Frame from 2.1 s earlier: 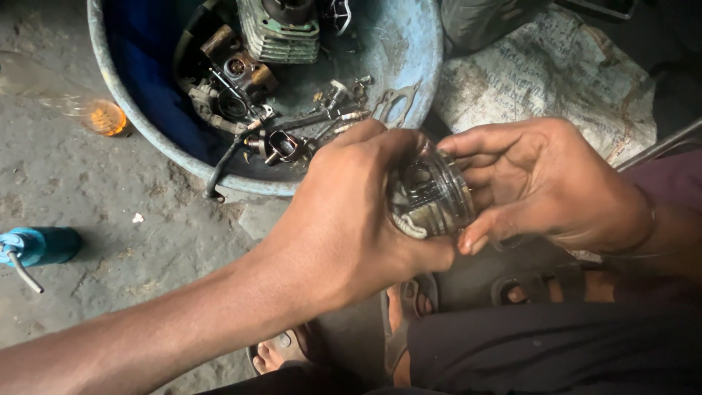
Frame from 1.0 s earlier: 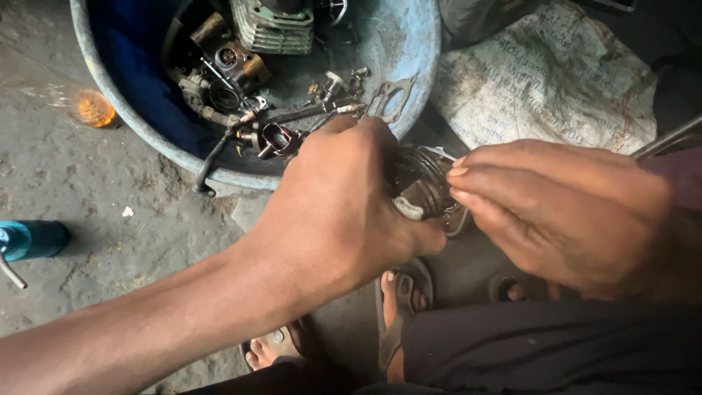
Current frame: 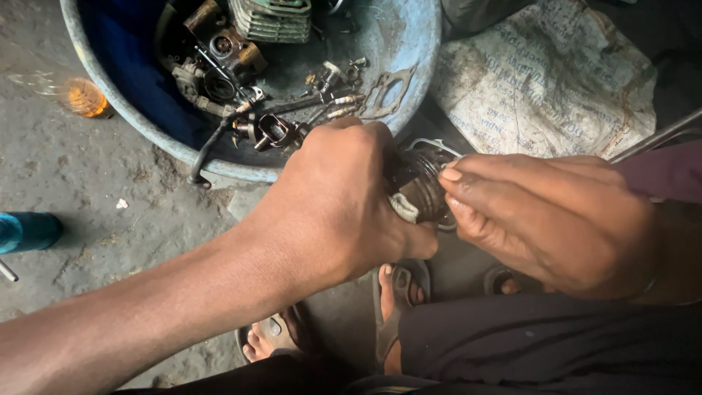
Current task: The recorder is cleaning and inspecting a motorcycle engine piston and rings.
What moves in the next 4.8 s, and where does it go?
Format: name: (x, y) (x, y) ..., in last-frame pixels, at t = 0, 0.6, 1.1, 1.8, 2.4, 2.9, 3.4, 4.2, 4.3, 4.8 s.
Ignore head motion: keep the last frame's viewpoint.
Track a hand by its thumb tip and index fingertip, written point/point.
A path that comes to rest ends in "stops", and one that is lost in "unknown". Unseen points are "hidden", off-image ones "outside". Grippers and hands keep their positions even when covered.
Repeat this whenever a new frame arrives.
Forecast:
metal piston stuffed with a rag: (417, 189) (417, 200) (408, 209) (422, 188) (429, 185) (414, 193) (403, 229) (421, 318) stops
left hand: (426, 242)/(372, 207) (417, 255)/(371, 217) (405, 264)/(373, 219) (414, 244)/(376, 158) (417, 233)/(387, 149) (402, 234)/(384, 194) (388, 263)/(398, 218) (458, 316)/(459, 301) (452, 302)/(459, 304) (439, 272)/(442, 293)
right hand: (447, 223)/(454, 189) (439, 223)/(457, 201) (453, 185)/(461, 171) (452, 210)/(454, 195) (457, 191)/(460, 174) (458, 209)/(438, 157) (448, 251)/(447, 230) (485, 334)/(482, 317) (487, 333)/(488, 316) (484, 321)/(488, 307)

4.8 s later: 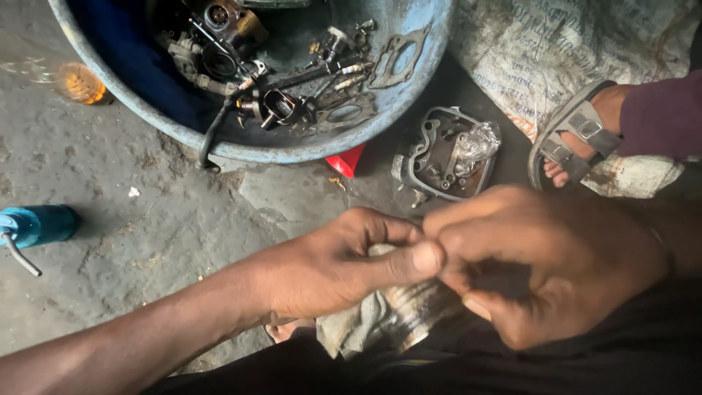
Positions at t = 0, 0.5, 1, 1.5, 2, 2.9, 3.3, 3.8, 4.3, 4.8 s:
metal piston stuffed with a rag: (417, 307) (434, 228) (432, 229) (431, 233) (418, 228) (389, 219) (375, 210) (407, 289) (402, 260) (475, 169)
thin metal piston ring: hidden hidden (451, 222) (456, 231) (441, 226) (460, 217) (495, 268) (531, 319) (539, 266) (545, 225)
left hand: (429, 260)/(441, 275) (371, 134)/(434, 179) (406, 178)/(426, 192) (415, 178)/(389, 202) (398, 157)/(428, 237) (371, 180)/(386, 197) (356, 153)/(397, 212) (400, 224)/(395, 242) (401, 305)/(453, 219) (488, 211)/(478, 137)
right hand: (484, 307)/(488, 291) (450, 304)/(417, 176) (458, 310)/(427, 169) (457, 316)/(447, 189) (436, 294)/(441, 163) (465, 235)/(457, 149) (412, 184)/(431, 103) (484, 291)/(480, 274) (488, 221)/(453, 205) (563, 156)/(521, 136)

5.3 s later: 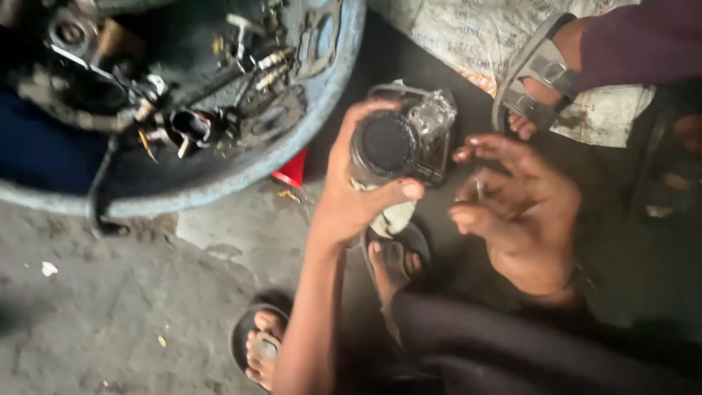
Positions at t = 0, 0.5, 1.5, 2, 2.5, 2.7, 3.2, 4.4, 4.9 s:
metal piston stuffed with a rag: (386, 146) (397, 171) (400, 180) (397, 182) (395, 186) (396, 186) (393, 193) (394, 201) (389, 200)
thin metal piston ring: (480, 189) (442, 179) (420, 186) (415, 184) (417, 193) (415, 190) (401, 195) (412, 195) (408, 192)
left hand: (426, 191)/(396, 117) (340, 169)/(410, 144) (351, 158)/(405, 155) (345, 160)/(398, 156) (354, 167)/(390, 164) (357, 166)/(388, 165) (360, 172)/(390, 170) (363, 167)/(396, 176) (360, 164)/(391, 173)
right hand: (464, 221)/(475, 148) (421, 217)/(453, 143) (389, 221)/(417, 153) (386, 217)/(414, 153) (388, 226)/(415, 165) (392, 229)/(411, 164) (413, 194)/(414, 164) (433, 149)/(422, 155) (426, 144)/(419, 153)

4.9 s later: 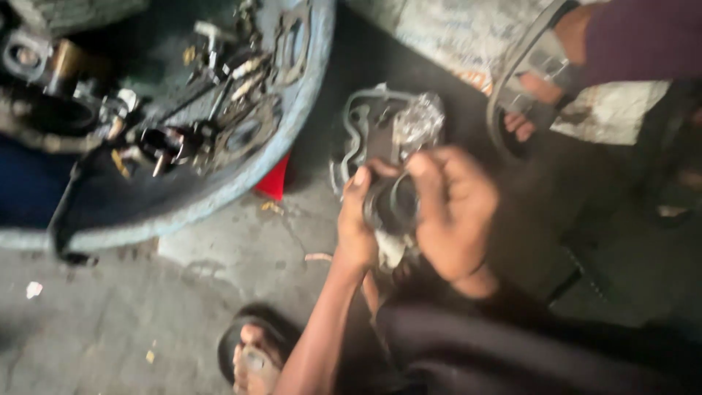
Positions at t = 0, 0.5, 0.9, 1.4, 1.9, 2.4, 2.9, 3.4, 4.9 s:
metal piston stuffed with a rag: (391, 205) (394, 201) (391, 194) (388, 193) (391, 191) (397, 197) (397, 202) (398, 198) (385, 195)
thin metal piston ring: (409, 200) (426, 188) (432, 172) (426, 188) (478, 149) (418, 193) (419, 193) (421, 193) (399, 191)
left hand: (359, 170)/(391, 176) (363, 162)/(398, 173) (360, 156)/(394, 167) (354, 154)/(392, 167) (358, 160)/(392, 164) (370, 163)/(402, 170) (371, 171)/(402, 178) (369, 166)/(403, 174) (355, 171)/(382, 172)
right hand: (426, 150)/(419, 158) (437, 142)/(430, 157) (439, 137)/(433, 163) (449, 137)/(437, 155) (493, 115)/(478, 132) (438, 149)/(437, 157) (433, 151)/(433, 161) (436, 146)/(435, 163) (404, 152)/(400, 166)

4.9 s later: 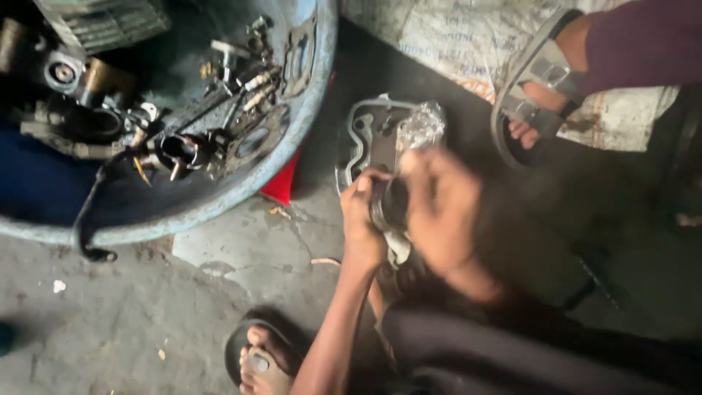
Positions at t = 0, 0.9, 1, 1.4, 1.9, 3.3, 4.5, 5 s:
metal piston stuffed with a rag: (391, 204) (386, 215) (385, 214) (379, 212) (392, 225) (401, 212) (400, 197) (412, 200)
thin metal piston ring: (404, 200) (406, 185) (402, 188) (394, 196) (439, 196) (426, 184) (419, 183) (430, 181)
left hand: (362, 181)/(388, 182) (358, 187)/(390, 194) (356, 184)/(386, 189) (350, 180)/(380, 184) (365, 177)/(409, 201) (372, 191)/(399, 192) (368, 175)/(401, 179) (388, 169)/(413, 174)
right hand: (408, 163)/(404, 176) (408, 157)/(400, 164) (401, 163)/(393, 174) (400, 157)/(393, 162) (459, 152)/(444, 177) (428, 155)/(424, 163) (427, 156)/(425, 165) (430, 147)/(431, 149)

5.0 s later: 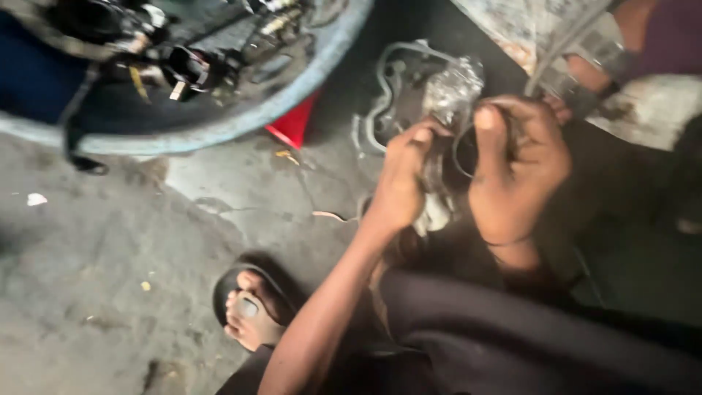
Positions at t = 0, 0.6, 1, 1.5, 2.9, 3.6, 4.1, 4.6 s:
metal piston stuffed with a rag: (442, 170) (414, 164) (424, 166) (424, 172) (422, 146) (423, 156) stops
thin metal piston ring: (472, 150) (443, 163) (463, 143) (452, 160) (473, 109) (466, 141) (480, 128) (472, 149)
left hand: (423, 132)/(445, 142) (390, 138)/(418, 128) (400, 141)/(426, 148) (398, 152)/(423, 151) (363, 97)/(431, 113) (405, 108)/(436, 114) (404, 117)/(436, 121) (401, 122)/(430, 115)
right hand: (480, 111)/(480, 115) (447, 120)/(446, 122) (462, 113)/(459, 117) (459, 118)/(456, 120) (476, 75)/(476, 78) (475, 95)/(476, 89) (488, 83)/(480, 94) (477, 106)/(472, 104)

